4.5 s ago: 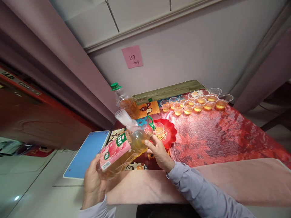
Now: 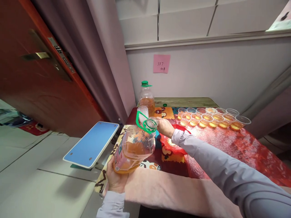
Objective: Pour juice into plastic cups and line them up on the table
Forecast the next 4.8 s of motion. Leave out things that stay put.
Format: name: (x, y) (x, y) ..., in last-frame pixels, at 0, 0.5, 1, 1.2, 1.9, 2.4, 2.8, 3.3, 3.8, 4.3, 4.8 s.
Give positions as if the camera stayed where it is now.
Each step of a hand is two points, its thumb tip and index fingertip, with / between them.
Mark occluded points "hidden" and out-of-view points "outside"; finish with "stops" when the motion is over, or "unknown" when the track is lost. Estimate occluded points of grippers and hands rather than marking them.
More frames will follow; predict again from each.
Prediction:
open juice bottle with pink label and green handle: (135, 147) (133, 146) (132, 145) (133, 144) (143, 146) (143, 145) (144, 145) (144, 144) (147, 142) stops
clear plastic cup: hidden (166, 114) (174, 136) stops
right hand: (154, 125)/(150, 122) (170, 118)/(170, 118) (181, 139)/(176, 133) (185, 137)/(185, 126) (167, 142)/(163, 131) (169, 139)/(163, 132) (170, 139)/(163, 132) stops

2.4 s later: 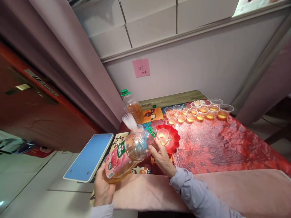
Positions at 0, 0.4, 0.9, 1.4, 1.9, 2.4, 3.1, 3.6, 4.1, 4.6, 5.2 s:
left hand: (106, 161)/(109, 157) (105, 161)/(107, 157) (107, 158)/(109, 153) (107, 155)/(110, 151) (107, 154)/(109, 150) (107, 153)/(109, 150) (107, 151)/(109, 148) stops
right hand: (148, 146)/(146, 138) (150, 145)/(147, 138) (151, 144)/(147, 138) (151, 143)/(148, 137) (151, 143)/(148, 139) (151, 143)/(148, 138) (152, 142)/(149, 138) stops

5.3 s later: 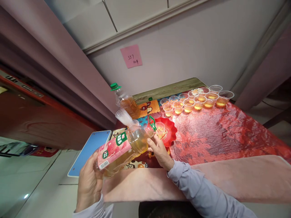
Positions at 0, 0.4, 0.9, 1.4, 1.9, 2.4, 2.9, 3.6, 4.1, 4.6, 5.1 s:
open juice bottle with pink label and green handle: (124, 149) (124, 149) (124, 149) (124, 149) (124, 148) (124, 148) (124, 149) (124, 150) (119, 153) (125, 150) hidden
left hand: (100, 150)/(102, 148) (100, 150)/(101, 148) (100, 150)/(102, 147) (101, 150)/(102, 147) (101, 150)/(102, 147) (101, 150)/(102, 147) (101, 150)/(103, 147) (105, 155)/(111, 151) (108, 158)/(116, 151) (109, 159)/(116, 152) unknown
right hand: (147, 138)/(144, 133) (147, 138)/(144, 132) (147, 138)/(144, 133) (147, 138)/(144, 133) (147, 138)/(144, 132) (147, 137)/(144, 133) (147, 138)/(144, 133) (136, 150)/(140, 132) (127, 161)/(129, 137) (157, 134)/(161, 120) (154, 132)/(160, 122)

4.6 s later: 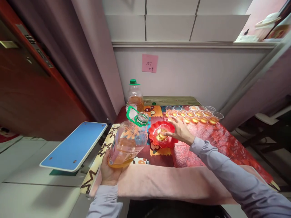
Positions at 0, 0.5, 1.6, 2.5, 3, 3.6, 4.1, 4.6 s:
open juice bottle with pink label and green handle: (128, 143) hidden (121, 142) (124, 142) (128, 143) stops
clear plastic cup: (163, 133) (163, 131) (222, 125) stops
clear plastic cup: hidden hidden (143, 122) (143, 122) hidden hidden (145, 116) (144, 117)
right hand: (163, 133)/(167, 122) (160, 131)/(165, 124) (217, 120)/(226, 123) (218, 115)/(227, 113) (150, 126)/(149, 127) (141, 125)/(141, 124) (147, 118)/(146, 119) (145, 120)/(145, 119)

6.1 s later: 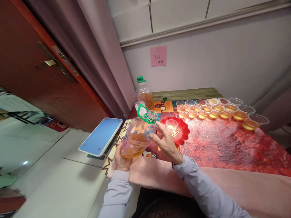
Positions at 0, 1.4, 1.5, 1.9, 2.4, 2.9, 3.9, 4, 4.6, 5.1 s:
left hand: (122, 141)/(129, 136) (121, 134)/(123, 131) (121, 133)/(123, 131) (120, 133)/(122, 130) (120, 131)/(123, 128) stops
right hand: (149, 135)/(151, 121) (162, 129)/(157, 126) (162, 129)/(157, 126) (164, 127)/(157, 127) stops

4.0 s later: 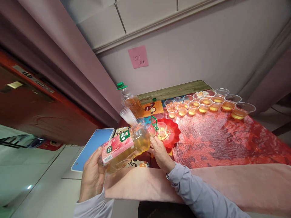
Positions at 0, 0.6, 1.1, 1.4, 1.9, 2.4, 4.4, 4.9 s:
open juice bottle with pink label and green handle: (127, 147) (127, 147) (127, 147) (127, 146) (127, 147) (127, 147) hidden (120, 150)
right hand: (150, 135)/(144, 134) (150, 135)/(145, 136) (151, 135)/(145, 135) (151, 136)/(145, 135) (150, 136)/(145, 134) (150, 136)/(145, 134) (158, 130)/(163, 120) (154, 135)/(159, 126)

